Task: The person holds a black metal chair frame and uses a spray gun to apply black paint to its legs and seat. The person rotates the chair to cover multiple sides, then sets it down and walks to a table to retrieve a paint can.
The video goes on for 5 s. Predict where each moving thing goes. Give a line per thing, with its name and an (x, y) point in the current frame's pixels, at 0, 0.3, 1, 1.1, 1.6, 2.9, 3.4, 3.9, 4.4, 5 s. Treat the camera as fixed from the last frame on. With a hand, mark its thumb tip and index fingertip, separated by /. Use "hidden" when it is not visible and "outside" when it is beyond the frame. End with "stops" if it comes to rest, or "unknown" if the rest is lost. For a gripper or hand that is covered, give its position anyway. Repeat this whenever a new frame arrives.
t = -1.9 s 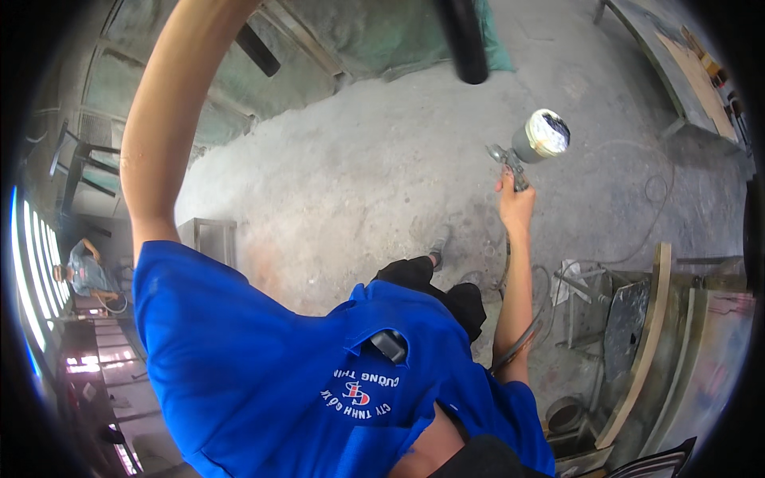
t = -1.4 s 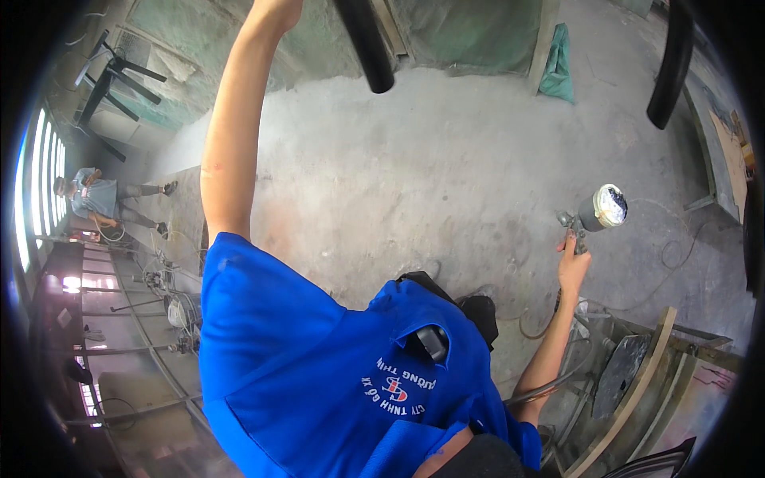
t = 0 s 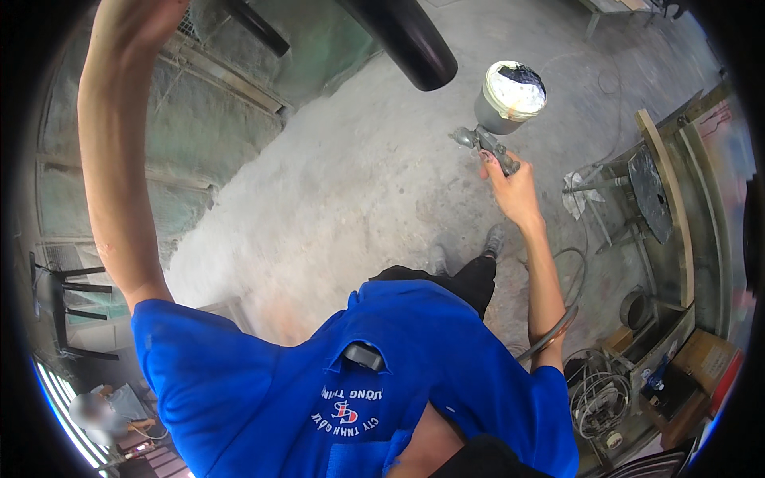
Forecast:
spray gun with paint cup: (500, 119) (504, 101) (500, 40) (501, 38) (450, 12) (399, 12) outside (553, 33) (640, 111) (682, 124)
silver spray gun with two hoses: hidden (500, 254) (502, 216) (502, 210) (502, 178) hidden hidden hidden hidden hidden
right hand: (484, 155)/(484, 166) (489, 142)/(486, 147) (486, 55)/(480, 55) (490, 53)/(484, 53) (437, 36)/(449, 54) (399, 51)/(412, 58) (453, 55)/(454, 56) (533, 72)/(530, 71) (614, 132)/(608, 129) (681, 185)/(690, 184)

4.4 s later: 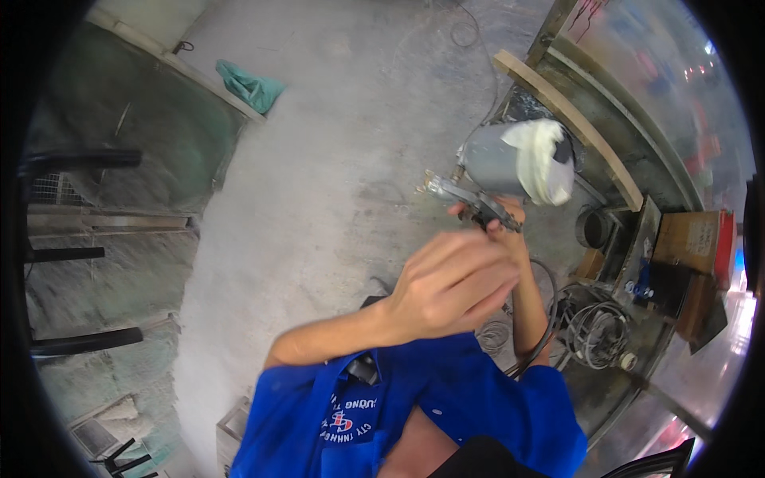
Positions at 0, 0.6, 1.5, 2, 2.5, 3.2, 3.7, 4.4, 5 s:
spray gun with paint cup: (496, 170) (566, 108) (538, 96) (526, 107) stops
silver spray gun with two hoses: hidden hidden (593, 216) (582, 177) (594, 154) (493, 222) (338, 241) (262, 303) (282, 298)
left hand: (504, 277)/(515, 247) (573, 121)/(554, 88) (544, 107)/(522, 91) (533, 118)/(510, 106) (527, 182)/(513, 177) (497, 229)/(484, 231) (297, 294)/(289, 275) (69, 366)/(65, 360) (82, 374)/(85, 374)
right hand: (472, 217)/(466, 210) (586, 185)/(597, 171) (590, 218)/(598, 215) (586, 196)/(595, 193) (557, 135)/(561, 124) (495, 256)/(507, 224) (353, 255)/(347, 246) (264, 314)/(265, 307) (284, 306)/(279, 287)

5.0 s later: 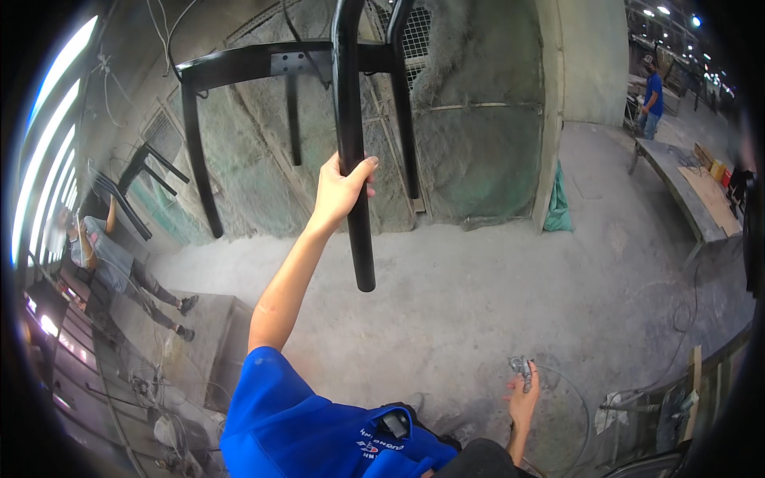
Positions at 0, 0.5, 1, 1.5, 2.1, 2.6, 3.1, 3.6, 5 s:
black chair: (311, 62) (350, 42) (306, 46) (267, 57) (264, 62) (273, 61) (267, 61) (235, 82) (300, 48)
silver spray gun with two hoses: (522, 370) (492, 361) (450, 275) (410, 197) (276, 271) (418, 171) (435, 283) (320, 164) (358, 86)
left hand: (377, 159)/(366, 163) (333, 175)/(321, 172) (237, 181)/(241, 170) (177, 193)/(182, 189) (170, 188)/(168, 195) (180, 197)/(186, 193) (190, 181)/(199, 174) (190, 192)/(200, 176) (282, 164)/(279, 153)
right hand: (519, 377)/(527, 363) (489, 364)/(502, 353) (441, 295)/(468, 271) (386, 203)/(430, 177) (280, 275)/(266, 280) (415, 176)/(438, 159) (431, 275)/(440, 270) (323, 158)/(319, 163) (331, 97)/(358, 89)

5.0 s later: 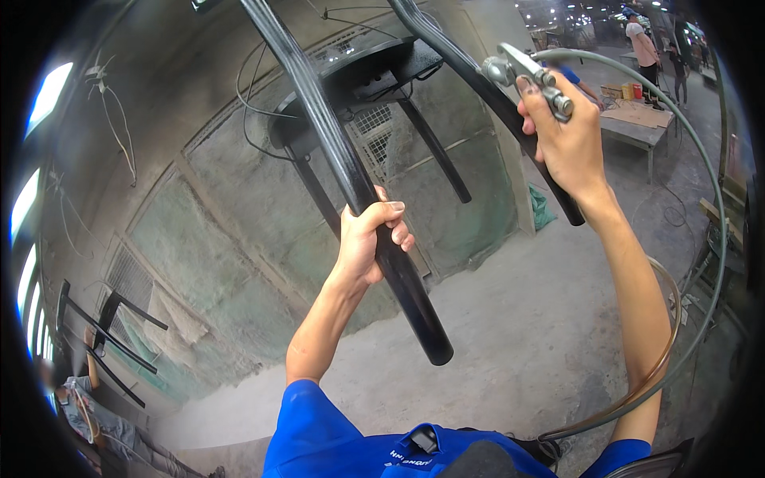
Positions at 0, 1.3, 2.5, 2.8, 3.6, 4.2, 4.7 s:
black chair: (359, 90) (354, 79) (358, 86) (343, 111) (324, 115) (327, 113) (326, 121)
silver spray gun with two hoses: (528, 78) outside outside (519, 18) (473, 77) (479, 64) (454, 23)
left hand: (396, 205)/(381, 197) (393, 221)/(376, 216) (440, 179)/(424, 181) (337, 234)/(328, 231) (296, 232)/(293, 233) stops
right hand: (513, 87)/(510, 87) outside outside (527, 22)/(516, 34) (473, 82)/(468, 88) (479, 62)/(474, 72) (451, 11)/(447, 25)

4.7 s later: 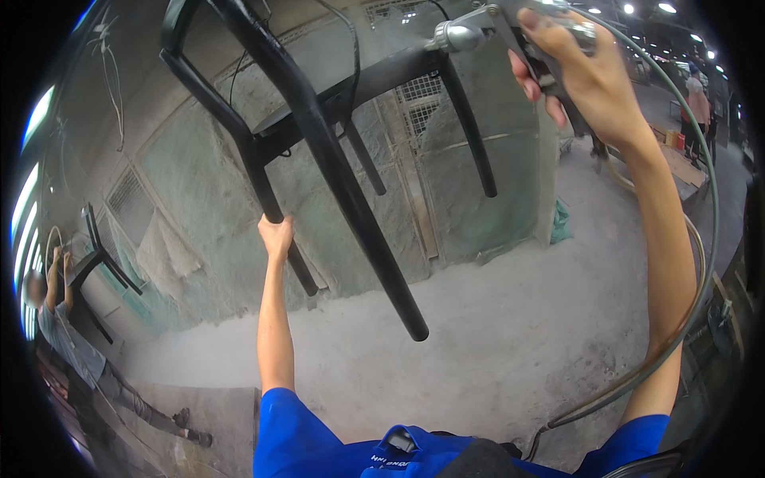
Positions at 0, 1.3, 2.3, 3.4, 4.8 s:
black chair: (341, 102) (308, 103) (261, 139) (239, 161) (256, 150)
silver spray gun with two hoses: (520, 33) (502, 223) (413, 222) (372, 247) (410, 287)
left hand: (286, 217)/(283, 218) (278, 215)/(273, 213) (150, 146)/(163, 135) (164, 116)/(171, 114) (180, 71)/(171, 57)
right hand: (519, 12)/(508, 32) (506, 214)/(497, 219) (410, 216)/(407, 222) (373, 243)/(371, 253) (408, 293)/(402, 293)

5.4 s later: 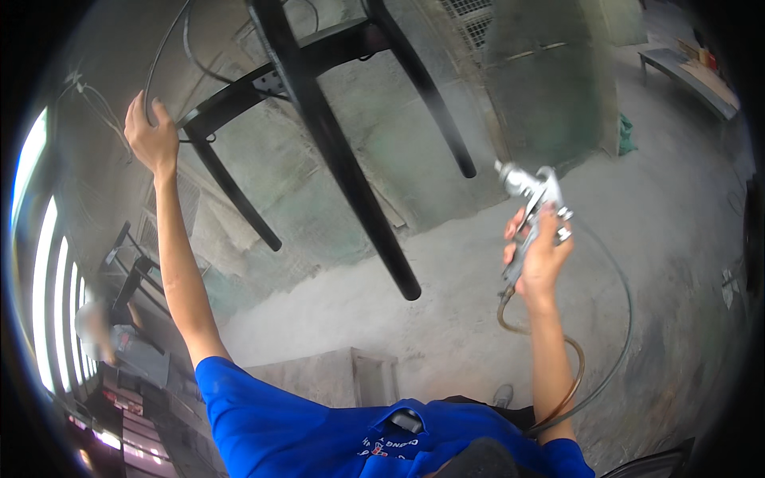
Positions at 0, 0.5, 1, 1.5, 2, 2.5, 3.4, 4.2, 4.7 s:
black chair: (293, 72) (297, 75) (306, 68) (317, 47) (305, 52) (276, 69) (209, 115) (194, 148) (200, 176)
silver spray gun with two hoses: (535, 197) (536, 133) (558, 294) (220, 26) (437, 308) (346, 109) (193, 128) (125, 188) (286, 323)
left hand: (156, 101)/(142, 91) (165, 109)/(162, 105) (183, 87)/(180, 82) (179, 66)/(179, 56) (154, 50)/(157, 47) (180, 46)/(179, 37) (281, 301)/(314, 291) (275, 309)/(307, 292) (272, 349)/(297, 340)
right hand: (550, 205)/(530, 211) (552, 119)/(531, 137) (565, 302)/(563, 283) (235, 41)/(221, 23) (448, 328)/(456, 298) (339, 132)/(347, 111) (193, 145)/(217, 138) (121, 194)/(127, 180) (289, 336)/(293, 316)

